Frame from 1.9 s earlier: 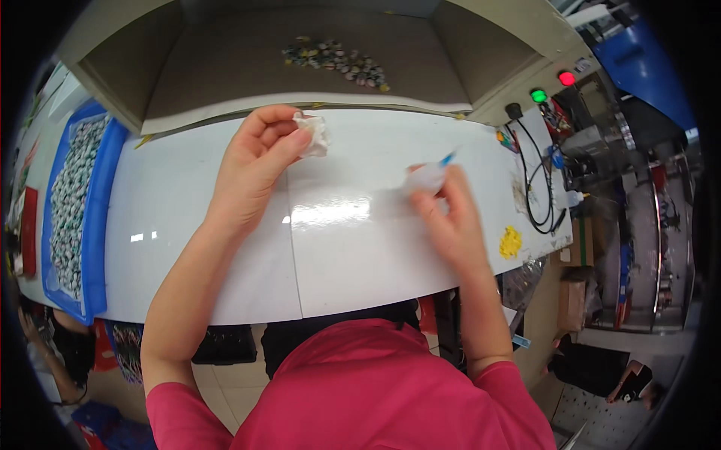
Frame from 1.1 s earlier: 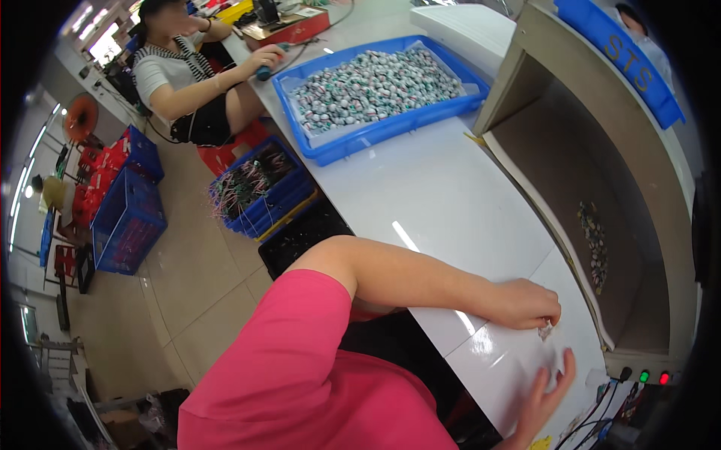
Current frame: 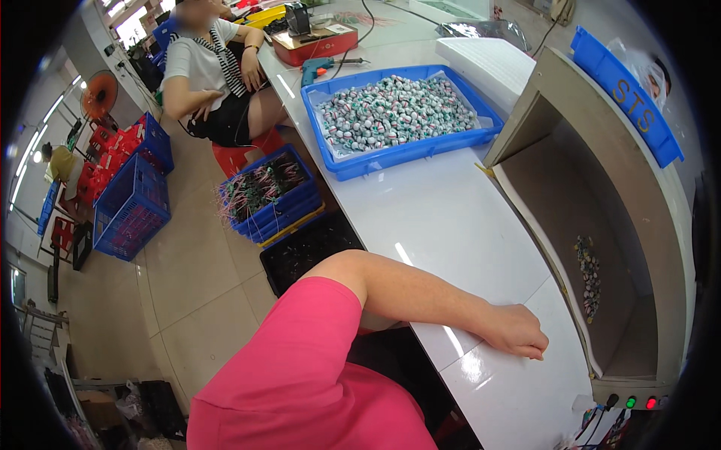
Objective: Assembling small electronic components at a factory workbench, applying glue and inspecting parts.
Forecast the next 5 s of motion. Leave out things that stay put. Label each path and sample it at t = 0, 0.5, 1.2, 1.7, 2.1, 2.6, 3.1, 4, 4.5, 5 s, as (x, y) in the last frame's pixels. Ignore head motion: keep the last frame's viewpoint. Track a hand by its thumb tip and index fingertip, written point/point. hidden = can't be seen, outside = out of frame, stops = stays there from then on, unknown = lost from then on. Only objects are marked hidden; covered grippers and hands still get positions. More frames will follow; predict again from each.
small white and green component: hidden hidden hidden hidden (493, 383) (501, 385) (494, 380) (487, 382) (484, 369) (488, 415)
left hand: (535, 359)/(528, 353) (527, 337)/(527, 332) (573, 246)/(575, 232) (537, 324)/(535, 321) (498, 393)/(502, 390) (501, 382)/(506, 381) (489, 374)/(498, 370) (483, 373)/(495, 372) (473, 377)/(492, 371) (481, 417)/(496, 411)
right hand: outside (471, 389)/(476, 393) (481, 391)/(487, 393) (488, 399)/(491, 400) (486, 396)/(498, 394) (496, 392)/(505, 389) (481, 387)/(493, 388) (479, 389)/(494, 388) (483, 390)/(498, 387) (578, 437)/(593, 439)

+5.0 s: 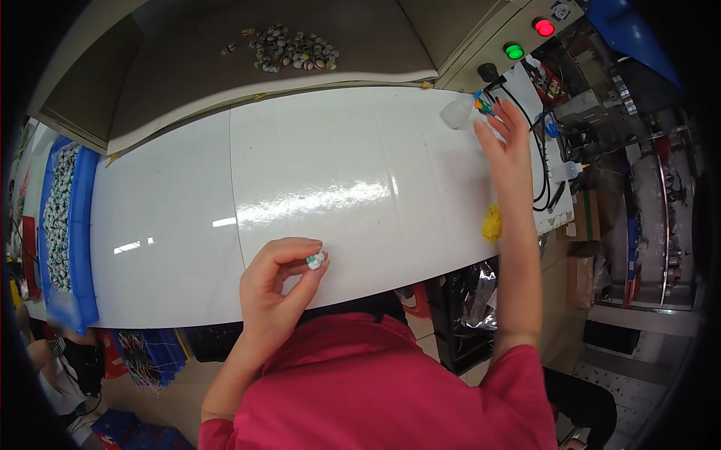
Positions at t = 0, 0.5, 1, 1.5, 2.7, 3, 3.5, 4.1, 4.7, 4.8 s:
translucent glue bottle with blue needle tip: (457, 112) (452, 180) (380, 256) (373, 251) (394, 206) (438, 143) stops
small white and green component: (317, 260) (306, 249) (299, 252) (296, 254) (290, 253) (294, 251) (303, 245) (299, 246) (286, 233) (290, 236)
left hand: (317, 269)/(314, 250) (305, 258)/(299, 239) (298, 260)/(294, 241) (292, 262)/(288, 243) (287, 262)/(286, 244) (291, 263)/(291, 239) (295, 259)/(300, 232) (292, 258)/(298, 235) (276, 239)/(283, 221) (279, 239)/(284, 219)
right hand: (480, 125)/(504, 105) (433, 190)/(437, 163) (370, 293)/(383, 241) (361, 284)/(376, 239) (380, 224)/(391, 199) (430, 156)/(440, 134) (311, 257)/(314, 240) (311, 252)/(312, 244) (299, 246)/(307, 240) (301, 246)/(312, 241)

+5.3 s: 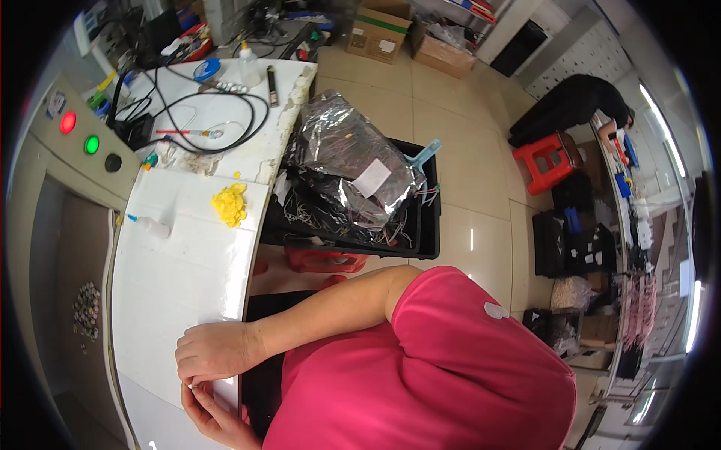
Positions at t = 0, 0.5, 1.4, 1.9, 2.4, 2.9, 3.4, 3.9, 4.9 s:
small white and green component: (190, 386) (198, 397) (178, 362) (177, 365) (176, 362) (178, 365) stops
left hand: (194, 394)/(187, 381) (201, 404)/(193, 388) (178, 363)/(181, 355) (175, 370)/(175, 355) (174, 369)/(171, 354) (176, 372)/(173, 355) stops
right hand: (199, 387)/(199, 378) (207, 400)/(205, 390) (187, 364)/(188, 354) (185, 368)/(185, 357) unknown

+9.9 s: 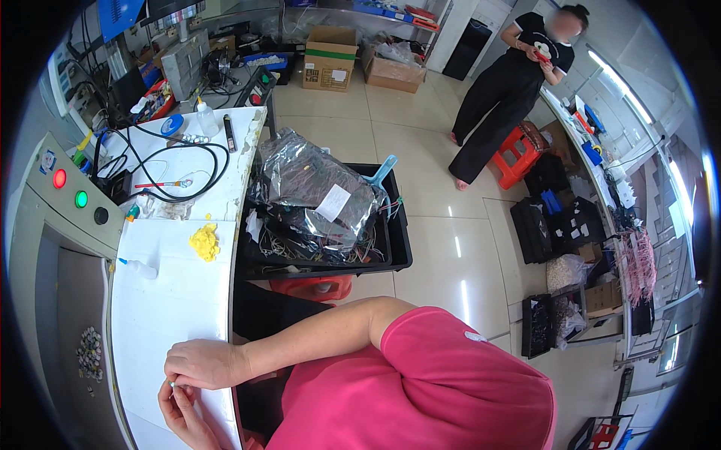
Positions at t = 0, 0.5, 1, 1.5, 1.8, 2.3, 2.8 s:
small white and green component: (173, 385) (176, 384) (183, 384) (191, 383) (180, 383) (163, 383) (170, 390)
left hand: (171, 391)/(169, 378) (174, 390)/(171, 377) (180, 391)/(176, 378) (187, 389)/(182, 376) (177, 392)/(170, 380) (169, 396)/(159, 383) (177, 399)/(166, 387)

